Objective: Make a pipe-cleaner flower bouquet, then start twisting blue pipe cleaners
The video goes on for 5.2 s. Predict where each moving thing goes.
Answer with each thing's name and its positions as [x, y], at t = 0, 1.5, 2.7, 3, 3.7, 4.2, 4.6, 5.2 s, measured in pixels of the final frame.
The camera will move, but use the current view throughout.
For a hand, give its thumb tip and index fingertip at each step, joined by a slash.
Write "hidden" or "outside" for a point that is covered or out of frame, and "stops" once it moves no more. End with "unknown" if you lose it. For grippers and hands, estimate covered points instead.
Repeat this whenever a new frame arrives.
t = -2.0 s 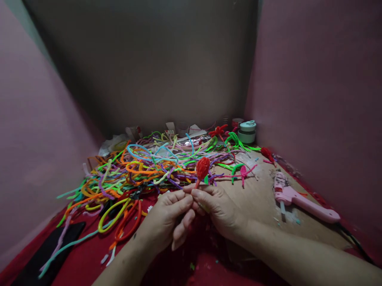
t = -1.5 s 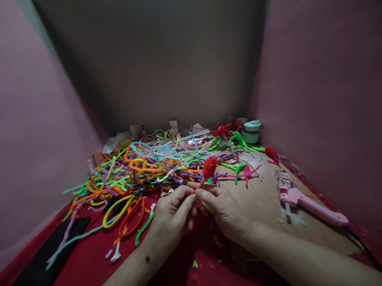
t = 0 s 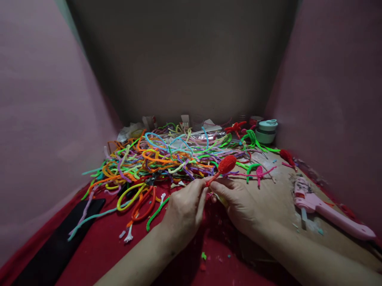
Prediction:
red pipe-cleaner flower bud on a stem: [226, 166] [223, 161] [221, 162] [223, 164] [223, 162] [222, 162] [221, 160] [224, 159]
left hand: [207, 193]/[215, 185] [207, 186]/[204, 200] [211, 192]/[213, 194] [207, 190]/[211, 193] [205, 191]/[213, 181] [209, 187]/[213, 188] [208, 185]/[208, 192] [212, 191]/[213, 189]

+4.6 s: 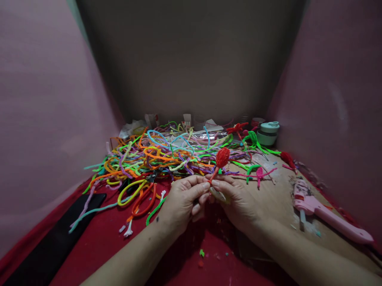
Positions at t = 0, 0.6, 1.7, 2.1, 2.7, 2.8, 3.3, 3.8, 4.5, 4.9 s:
red pipe-cleaner flower bud on a stem: [222, 159] [225, 158] [229, 162] [231, 162] [228, 160] stops
left hand: [209, 183]/[209, 190] [212, 190]/[213, 188] [213, 187]/[209, 199] [213, 191]/[214, 194] [211, 185]/[207, 198] [212, 185]/[207, 198] [211, 187]/[208, 194] [211, 190]/[212, 190] [212, 184]/[211, 197] [212, 185]/[213, 197]

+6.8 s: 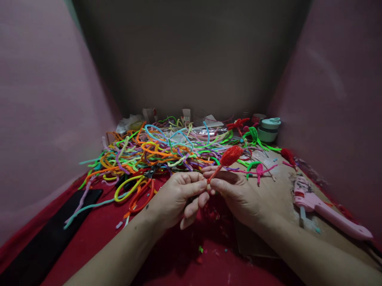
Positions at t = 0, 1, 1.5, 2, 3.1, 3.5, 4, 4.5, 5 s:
left hand: [209, 182]/[210, 192] [204, 184]/[211, 185] [210, 182]/[212, 192] [210, 186]/[213, 197] [212, 183]/[209, 197] [210, 184]/[210, 193] [203, 186]/[213, 181] [207, 183]/[208, 190] [211, 187]/[208, 200]

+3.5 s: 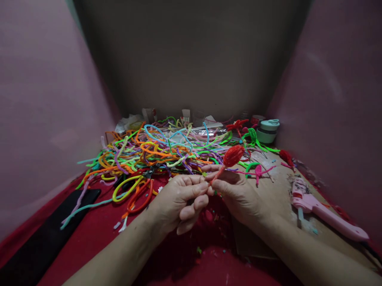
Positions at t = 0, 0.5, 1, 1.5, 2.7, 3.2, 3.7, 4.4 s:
left hand: [209, 185]/[210, 193] [202, 187]/[212, 181] [207, 184]/[207, 191] [210, 187]/[208, 201] [205, 184]/[209, 188] [210, 186]/[208, 197] [210, 187]/[211, 199] [206, 182]/[204, 190]

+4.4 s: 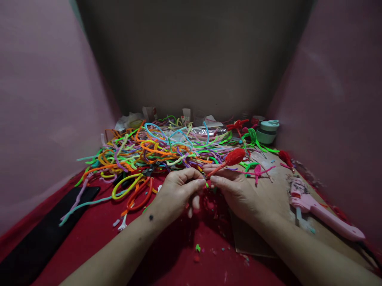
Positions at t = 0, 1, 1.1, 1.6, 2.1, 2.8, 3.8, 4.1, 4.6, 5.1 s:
red pipe-cleaner flower bud on a stem: [234, 158] [235, 155] [235, 156] [233, 154] [235, 156] [236, 153] [234, 150] [232, 149] [236, 150] [235, 148]
left hand: [206, 181]/[204, 188] [213, 185]/[208, 190] [212, 185]/[206, 189] [208, 182]/[205, 191] [209, 184]/[207, 196] [212, 185]/[208, 188] [209, 181]/[206, 195] [210, 182]/[209, 193] [214, 183]/[207, 191] [211, 180]/[210, 196]

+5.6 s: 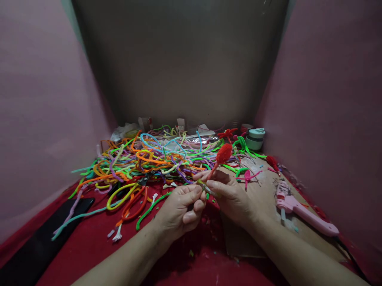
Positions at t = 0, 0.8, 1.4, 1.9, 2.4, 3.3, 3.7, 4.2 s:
red pipe-cleaner flower bud on a stem: [223, 155] [239, 142] [241, 143] [242, 145] [237, 148] [232, 151] [218, 154] [219, 152]
green pipe-cleaner leaf: hidden [210, 181] [212, 187] [213, 194] [210, 180] [204, 156] [206, 159] [207, 159]
left hand: [204, 188]/[203, 199] [200, 186]/[201, 189] [215, 184]/[209, 189] [210, 176]/[202, 184] unknown
right hand: [209, 185]/[205, 179] [226, 166]/[224, 162] [227, 170]/[223, 166] [229, 170]/[225, 166] [224, 175]/[221, 172] [218, 176]/[216, 173] [209, 182]/[209, 181] [210, 181]/[210, 179]

